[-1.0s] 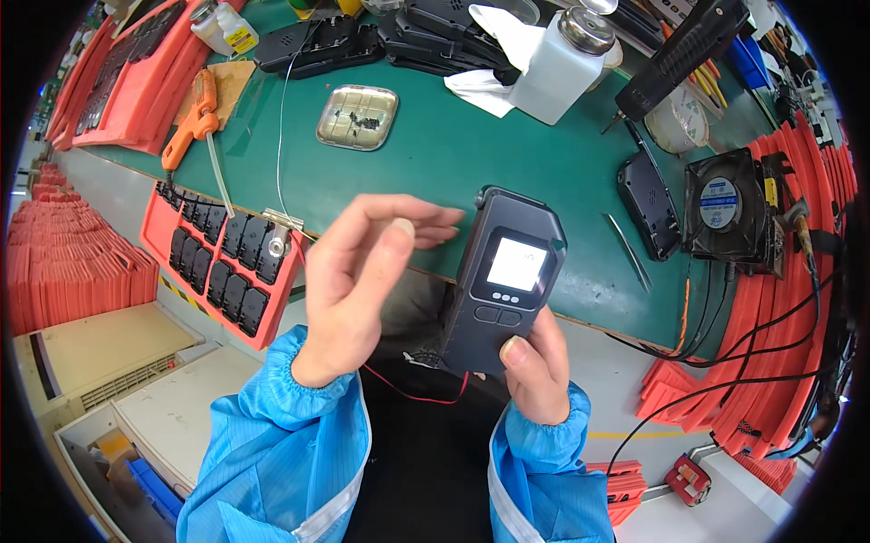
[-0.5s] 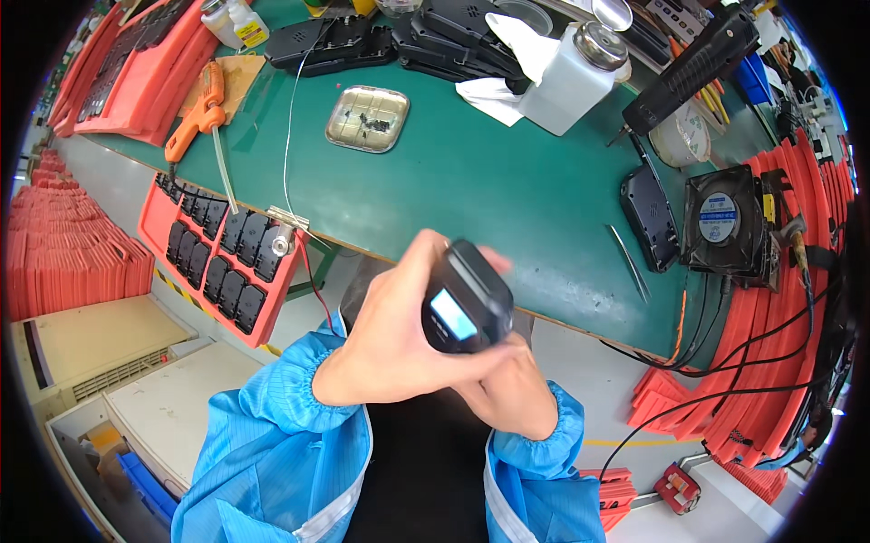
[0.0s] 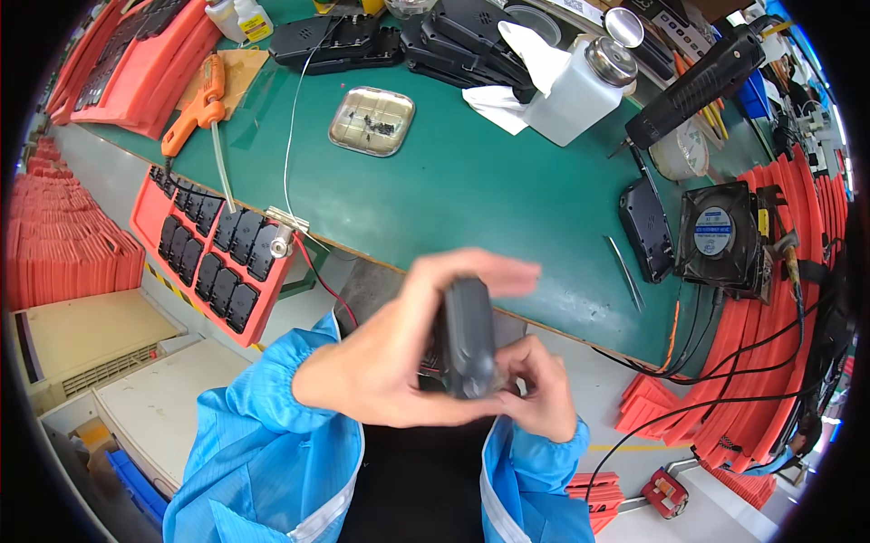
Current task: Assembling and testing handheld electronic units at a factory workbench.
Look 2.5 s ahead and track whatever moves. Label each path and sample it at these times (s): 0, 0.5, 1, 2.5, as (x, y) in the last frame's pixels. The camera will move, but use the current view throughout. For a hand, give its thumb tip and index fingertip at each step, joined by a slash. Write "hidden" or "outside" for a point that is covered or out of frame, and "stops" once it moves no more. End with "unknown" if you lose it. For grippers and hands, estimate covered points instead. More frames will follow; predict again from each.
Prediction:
black handheld electronic unit: (465, 337) (499, 233) (503, 230) hidden
black electric screwdriver: (696, 88) (696, 88) (696, 88) (444, 27)
red and black power lead: (347, 310) (473, 349) hidden hidden
left hand: (501, 414)/(502, 293) (517, 291)/(498, 174) (489, 267)/(505, 192) (485, 250)/(493, 203)
right hand: (472, 391)/(491, 357) (544, 325)/(551, 317) (699, 271)/(699, 227) (754, 28)/outside

